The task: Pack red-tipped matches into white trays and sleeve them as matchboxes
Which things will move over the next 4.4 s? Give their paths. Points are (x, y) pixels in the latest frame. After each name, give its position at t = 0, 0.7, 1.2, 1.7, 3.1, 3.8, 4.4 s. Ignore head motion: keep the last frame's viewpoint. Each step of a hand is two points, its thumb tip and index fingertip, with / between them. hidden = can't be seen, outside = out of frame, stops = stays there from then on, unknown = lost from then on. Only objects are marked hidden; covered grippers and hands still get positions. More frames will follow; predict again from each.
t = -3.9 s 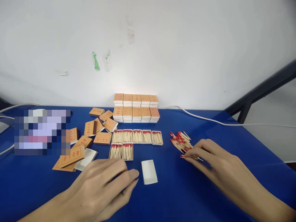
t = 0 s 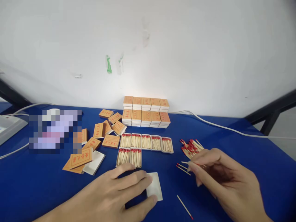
empty white matchbox tray: (154, 187) (156, 188) (156, 189) (156, 190) (155, 195) (154, 194) (156, 191)
red-tipped match: (189, 163) (183, 176) (185, 179) (185, 182) (187, 183) stops
left hand: (146, 204)/(157, 197) (144, 205)/(158, 200) (143, 204)/(158, 200) (143, 203)/(160, 201) (140, 210)/(153, 208) (141, 211)/(156, 208) (140, 210)/(158, 205)
right hand: (188, 163)/(194, 168) (183, 174)/(181, 181) (182, 173)/(183, 182) (183, 177)/(186, 186) (184, 175)/(190, 188) (183, 176)/(184, 182) (185, 176)/(176, 170)

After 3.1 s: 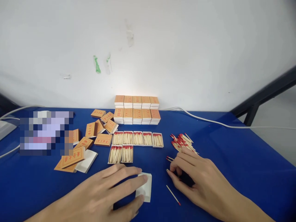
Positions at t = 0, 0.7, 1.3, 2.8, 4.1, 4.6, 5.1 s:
red-tipped match: (174, 173) (173, 172) (173, 172) (174, 178) (176, 180) stops
left hand: (130, 202)/(142, 199) (131, 203)/(145, 198) (130, 201)/(146, 195) (131, 200)/(145, 196) (130, 210)/(145, 202) (131, 211)/(144, 201) (131, 203)/(145, 198)
right hand: (172, 167)/(176, 178) (170, 168)/(171, 174) (171, 167)/(163, 162) (177, 174)/(182, 183) unknown

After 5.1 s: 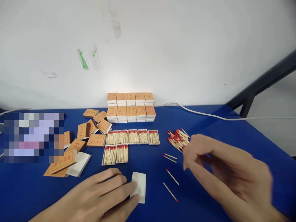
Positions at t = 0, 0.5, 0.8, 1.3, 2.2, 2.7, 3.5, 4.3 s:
red-tipped match: (171, 192) (171, 192) (171, 192) (171, 192) (174, 193) (171, 183) (162, 171) (162, 168)
red-tipped match: (173, 177) (170, 176) (168, 174) (161, 169) stops
left hand: (123, 208)/(139, 199) (123, 204)/(139, 197) (124, 202)/(139, 196) (125, 202)/(139, 196) (125, 201)/(140, 195) (124, 203)/(139, 196) stops
right hand: (183, 188)/(186, 181) (172, 172)/(176, 177) (171, 171)/(172, 178) (162, 164)/(167, 172) (186, 192)/(178, 201) (177, 183)/(181, 190) (162, 164)/(169, 174) (170, 153)/(174, 161)

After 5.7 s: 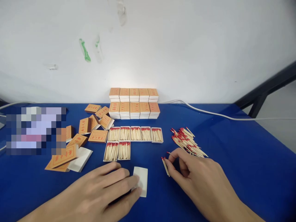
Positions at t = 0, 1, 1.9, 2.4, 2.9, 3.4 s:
red-tipped match: (172, 155) (168, 165) stops
red-tipped match: hidden hidden (179, 145) (180, 146) (172, 160) (169, 166)
right hand: (167, 155)/(174, 167) (167, 154)/(174, 168) (183, 145)/(182, 149) (186, 147)/(185, 151) (177, 160)/(180, 166) (172, 159)/(176, 169)

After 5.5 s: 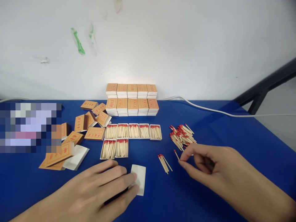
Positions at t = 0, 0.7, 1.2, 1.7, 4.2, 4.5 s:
red-tipped match: (178, 157) (169, 163) (169, 163) (169, 163) hidden hidden
red-tipped match: hidden (193, 155) (183, 160) (172, 162) hidden hidden
right hand: (183, 158)/(187, 166) (193, 154)/(200, 156) (183, 159)/(189, 166) (184, 146)/(192, 153) (176, 157)/(183, 167) (194, 145)/(202, 149)

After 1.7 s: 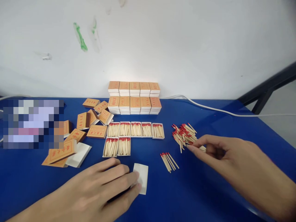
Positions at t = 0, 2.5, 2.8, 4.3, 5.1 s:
red-tipped match: hidden (174, 158) (174, 158) (185, 151) (172, 160)
right hand: (186, 145)/(194, 152) (178, 156)/(185, 166) (197, 144)/(204, 148) (184, 152)/(189, 158) (189, 152)/(193, 157)

